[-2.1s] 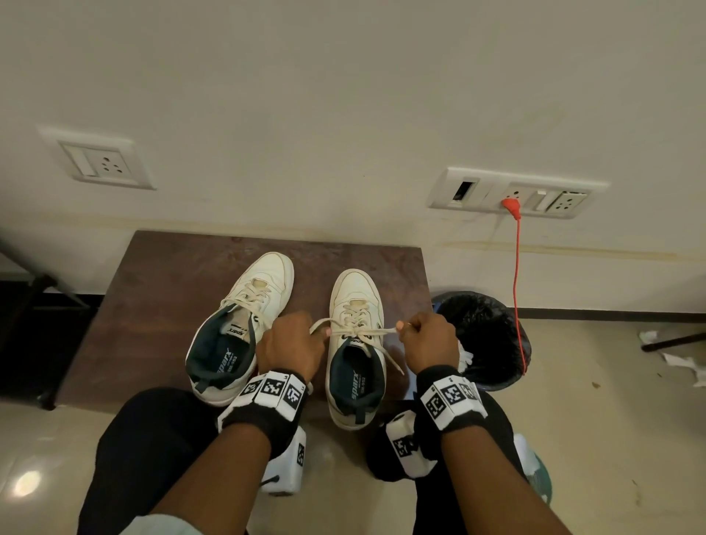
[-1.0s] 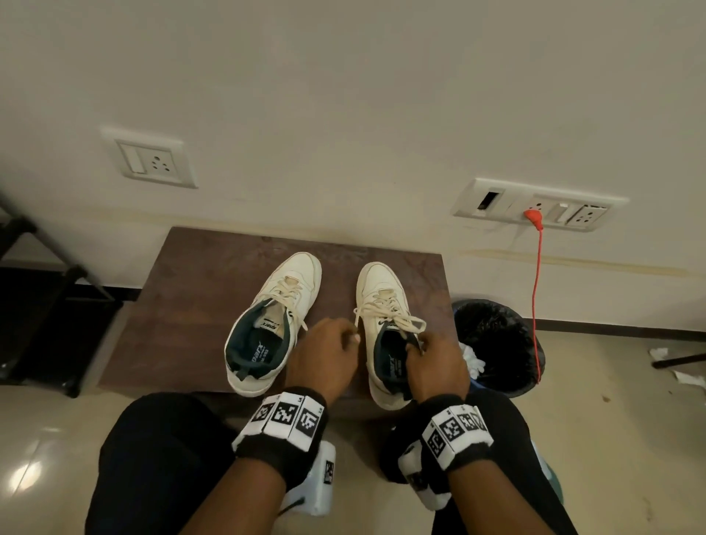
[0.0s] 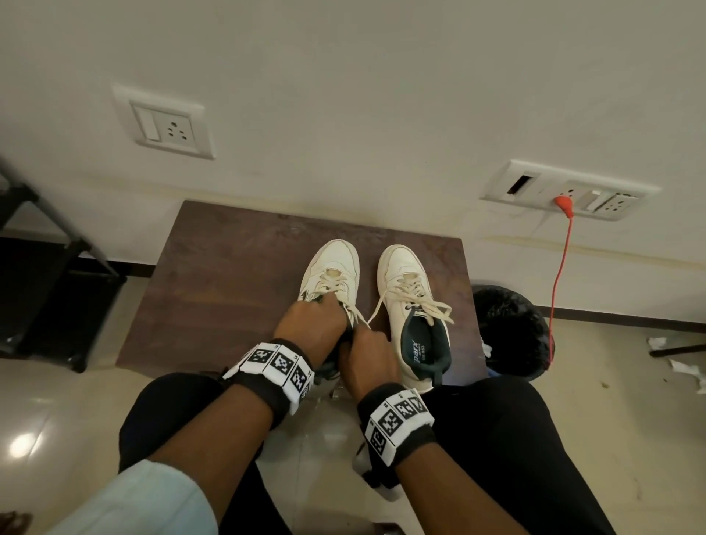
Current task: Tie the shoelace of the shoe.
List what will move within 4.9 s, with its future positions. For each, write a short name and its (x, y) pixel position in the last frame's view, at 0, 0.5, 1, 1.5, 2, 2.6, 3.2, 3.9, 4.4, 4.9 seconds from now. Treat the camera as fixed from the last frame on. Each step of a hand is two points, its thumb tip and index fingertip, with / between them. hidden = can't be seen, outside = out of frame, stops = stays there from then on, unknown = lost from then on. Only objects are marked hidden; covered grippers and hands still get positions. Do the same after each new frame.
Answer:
white sneaker with green lining: (328, 300) (344, 322) (347, 327) (339, 325) (347, 326) (346, 331) stops
left hand: (331, 321)/(331, 309) (354, 332)/(357, 324) (347, 302)/(345, 302) (289, 293)/(299, 293) (318, 228)/(339, 233) (355, 241)/(362, 277) (340, 276)/(357, 264) (227, 323)/(229, 325) (317, 315)/(317, 319) (308, 305)/(318, 320)
right hand: (345, 335)/(346, 340) (355, 355)/(355, 365) (375, 307)/(372, 336) (400, 294)/(389, 303) (389, 266)/(379, 276) (355, 264)/(368, 294) (353, 260)/(361, 280) (411, 289)/(428, 317) (362, 321)/(369, 327) (368, 299)/(381, 324)

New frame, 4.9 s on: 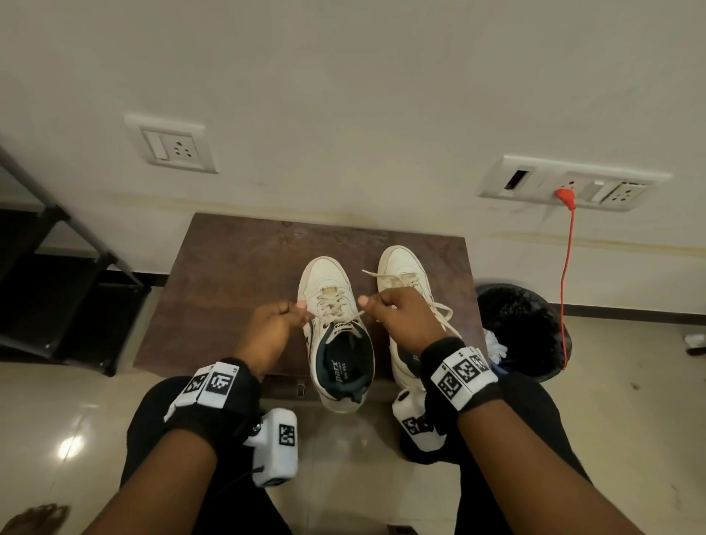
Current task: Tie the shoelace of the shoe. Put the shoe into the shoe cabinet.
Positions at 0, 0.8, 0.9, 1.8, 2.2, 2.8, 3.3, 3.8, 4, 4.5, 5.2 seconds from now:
white sneaker with green lining: (336, 331) (338, 331) (340, 331) (340, 332) (340, 332) (336, 330) (335, 331) (323, 315) (258, 317) outside outside
white sneaker with green lining: (406, 287) (406, 287) (406, 287) (406, 287) (406, 287) (406, 287) (428, 355) (378, 255) (193, 184) hidden hidden
left hand: (303, 305)/(312, 319) (347, 301)/(333, 282) (345, 298)/(346, 288) (332, 300)/(335, 279) (347, 309)/(317, 314) (313, 325)/(299, 337) (376, 399)/(359, 370) (343, 390)/(341, 382) (252, 381)/(265, 372) outside unknown
right hand: (360, 298)/(376, 322) (348, 302)/(345, 288) (347, 306)/(341, 292) (339, 294)/(342, 301) (338, 287)/(344, 299) (379, 289)/(385, 298) (407, 384)/(411, 382) (386, 376)/(388, 373) (318, 390)/(323, 369) outside/(28, 387) unknown

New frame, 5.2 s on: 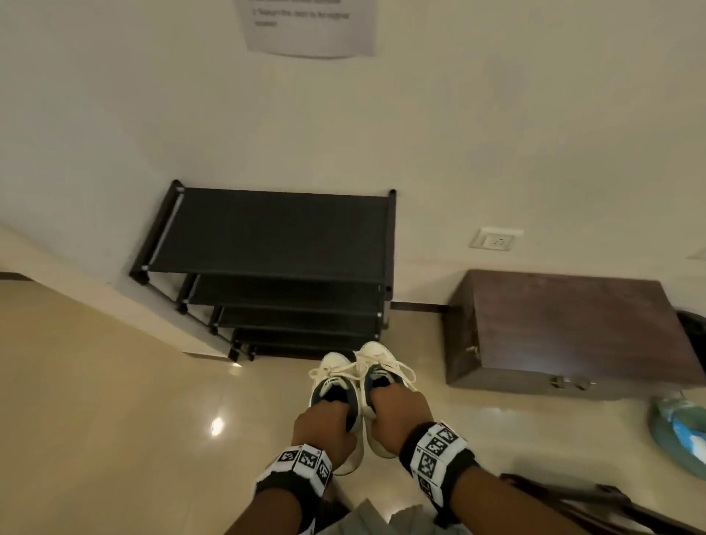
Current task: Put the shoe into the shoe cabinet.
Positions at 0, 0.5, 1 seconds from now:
white sneaker with green lining: (335, 393) (286, 307) (318, 301)
white sneaker with green lining: (381, 384) (295, 283) (322, 263)
left hand: (355, 431)/(350, 421) (288, 344)/(289, 346) (313, 299)/(316, 296)
right hand: (376, 409)/(372, 388) (314, 349)/(317, 346) (339, 311)/(336, 306)

